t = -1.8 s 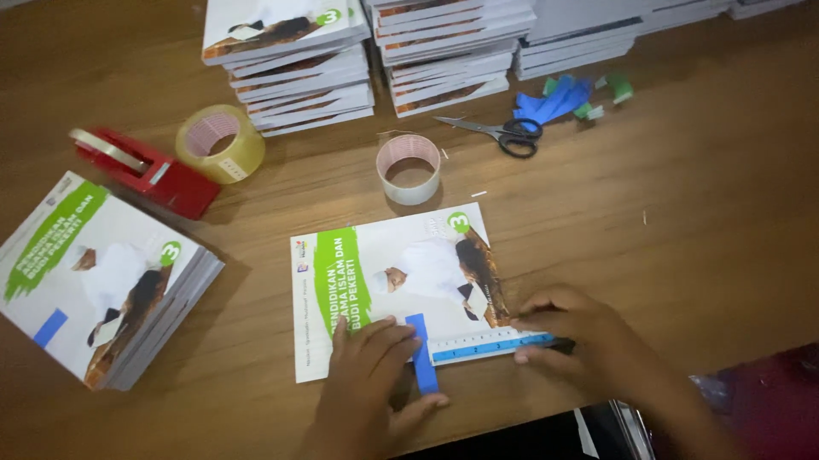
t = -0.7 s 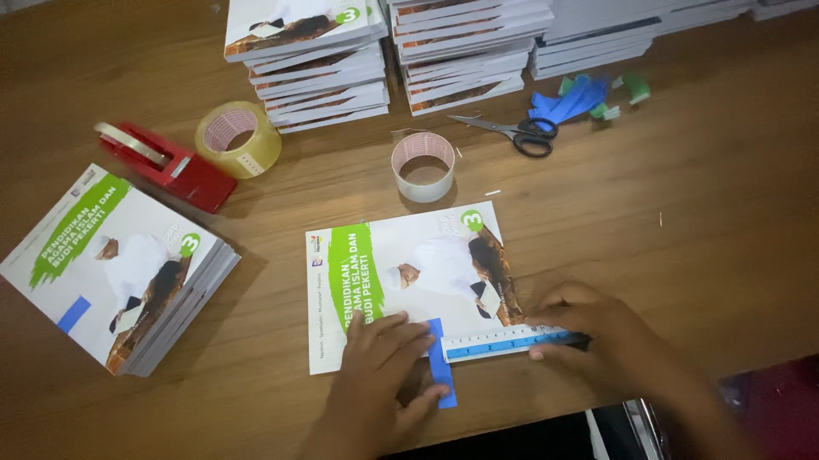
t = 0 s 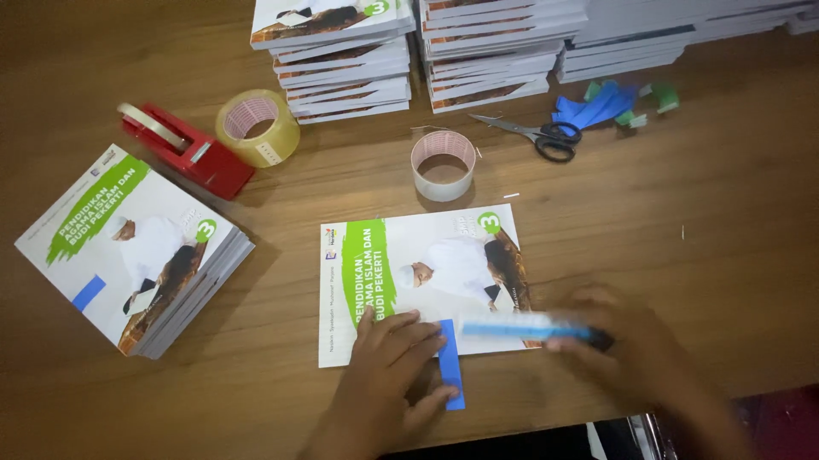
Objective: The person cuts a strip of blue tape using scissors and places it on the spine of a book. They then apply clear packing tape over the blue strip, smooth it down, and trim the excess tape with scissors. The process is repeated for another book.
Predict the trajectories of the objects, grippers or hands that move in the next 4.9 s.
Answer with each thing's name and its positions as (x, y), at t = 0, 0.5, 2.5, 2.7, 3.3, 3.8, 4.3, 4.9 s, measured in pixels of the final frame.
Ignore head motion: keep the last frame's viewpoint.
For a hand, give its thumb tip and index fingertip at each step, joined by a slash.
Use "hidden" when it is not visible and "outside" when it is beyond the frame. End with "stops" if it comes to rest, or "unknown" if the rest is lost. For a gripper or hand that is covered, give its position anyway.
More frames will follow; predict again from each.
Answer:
white and blue ruler: (534, 330) (587, 262) hidden hidden (591, 259) stops
right hand: (556, 344)/(552, 320) (598, 281)/(619, 273) (193, 143)/(196, 147) (213, 153)/(213, 131) (222, 153)/(229, 127) (275, 248)/(270, 238) (478, 329)/(473, 326) (469, 336)/(449, 304)

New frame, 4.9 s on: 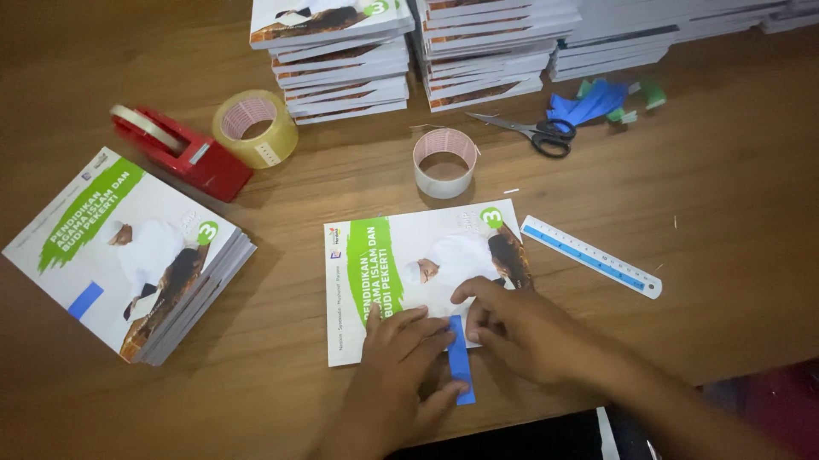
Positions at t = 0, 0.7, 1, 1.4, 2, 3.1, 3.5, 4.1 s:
white and green textbook: (431, 284) (431, 284) (431, 284) (431, 284) (412, 248) (426, 249) stops
blue tape strip: (459, 360) (459, 360) (459, 360) (459, 360) (450, 316) (462, 308) stops
whitish packing tape roll: (444, 162) (444, 162) (444, 162) (444, 162) (451, 135) (466, 370) (474, 426) (474, 402)
left hand: (467, 391)/(458, 340) (467, 392)/(457, 339) (463, 392)/(455, 338) (429, 370)/(416, 316) (421, 321)/(405, 278) (450, 427)/(450, 424) (437, 443)/(436, 440) (435, 442)/(427, 426)
right hand: (476, 337)/(455, 306) (465, 343)/(458, 311) (465, 328)/(474, 297) (476, 287)/(479, 275) (475, 177)/(474, 165) (486, 427)/(487, 406) outside outside/(473, 439)

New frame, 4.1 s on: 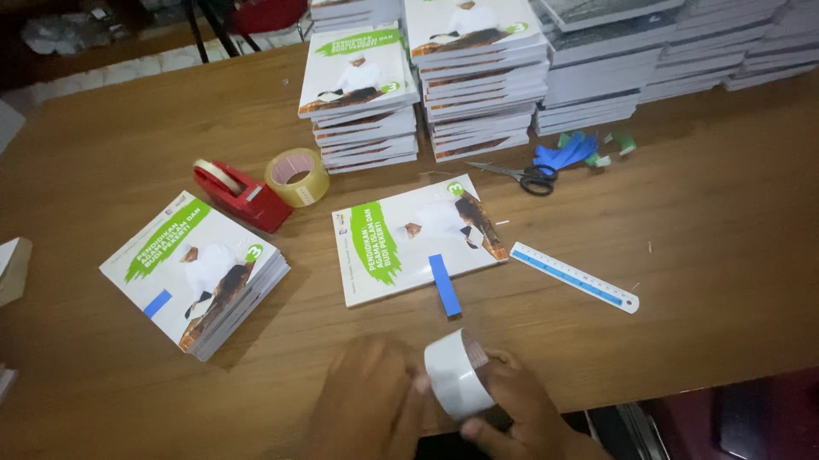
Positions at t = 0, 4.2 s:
white and green textbook: (416, 239) (419, 212)
blue tape strip: (444, 285) (442, 254)
whitish packing tape roll: (459, 373) (464, 320)
left hand: (422, 386)/(417, 375) (426, 281)/(422, 244)
right hand: (464, 425)/(458, 401) (475, 354)/(477, 348)

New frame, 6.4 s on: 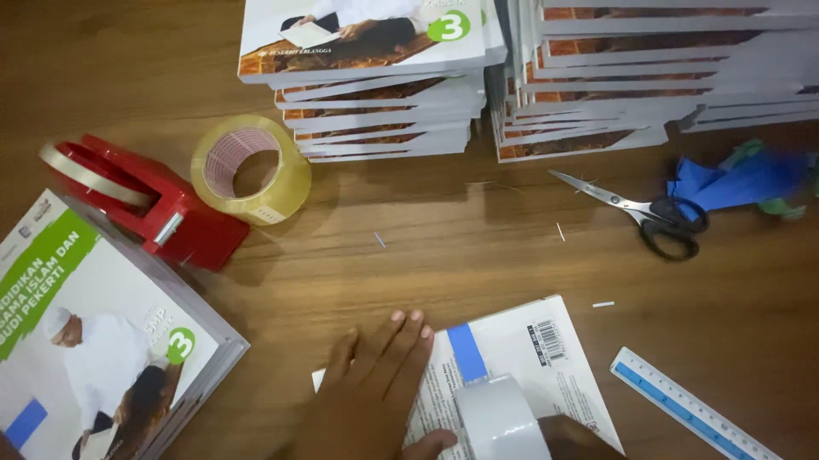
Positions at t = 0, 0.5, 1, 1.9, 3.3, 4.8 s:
white and green textbook: (473, 415) (481, 395) (480, 411) (531, 415) (542, 422) (542, 422)
blue tape strip: (467, 353) (463, 344) (468, 357) outside stops
whitish packing tape roll: hidden hidden (496, 408) (511, 416) outside outside
black-handled scissors: (637, 211) (637, 211) (637, 211) (637, 211) (639, 205) (577, 362)
left hand: (453, 440)/(428, 337) (451, 432)/(485, 342) (459, 450)/(472, 338) outside outside/(540, 416) outside

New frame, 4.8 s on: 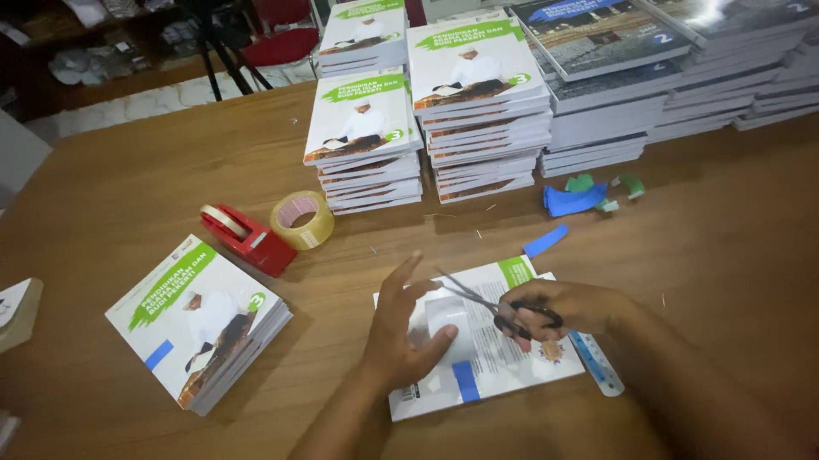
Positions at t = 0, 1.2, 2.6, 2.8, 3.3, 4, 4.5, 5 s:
black-handled scissors: (496, 308) (524, 292) (524, 325) (556, 355) (540, 362) (515, 349) (495, 348) (495, 348)
left hand: (452, 331)/(439, 287) (449, 333)/(435, 297) (443, 328)/(439, 288) (439, 318)/(439, 292) (445, 326)/(423, 288) (443, 333)/(426, 290) stops
right hand: (524, 322)/(511, 334) (562, 334)/(548, 272) (556, 367)/(547, 310) (603, 381)/(579, 337) (577, 400)/(569, 356) (557, 381)/(560, 342) (535, 375)/(532, 344) (533, 373)/(527, 341)

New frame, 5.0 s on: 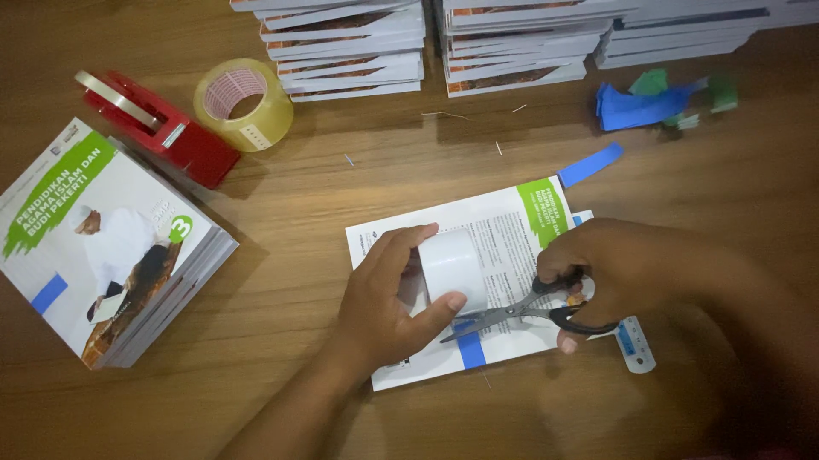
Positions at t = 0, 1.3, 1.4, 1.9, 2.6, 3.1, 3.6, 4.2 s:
white and green textbook: (471, 281) (471, 281) (471, 281) (471, 281) (471, 281) (477, 282) (494, 280) (371, 262)
blue tape strip: (470, 345) (470, 345) (470, 345) (470, 345) (470, 345) (481, 354) (487, 353) (279, 374)
whitish packing tape roll: (450, 272) (425, 245) (412, 235) (333, 158) (326, 170) stops
black-handled scissors: (518, 309) (523, 301) (521, 274) (462, 146) (428, 153) stops
left hand: (456, 299)/(435, 231) (413, 252)/(407, 209) (395, 237)/(390, 196) (357, 180)/(327, 108) (423, 307)/(410, 247) (453, 301)/(419, 262) (484, 382)/(470, 318) (242, 424)/(297, 366)
right hand: (571, 355)/(565, 307) (569, 345)/(549, 291) (570, 315)/(541, 256) (487, 158)/(490, 147) (480, 353)/(509, 305) (492, 289)/(517, 305) (669, 248)/(672, 251) (466, 345)/(465, 272)

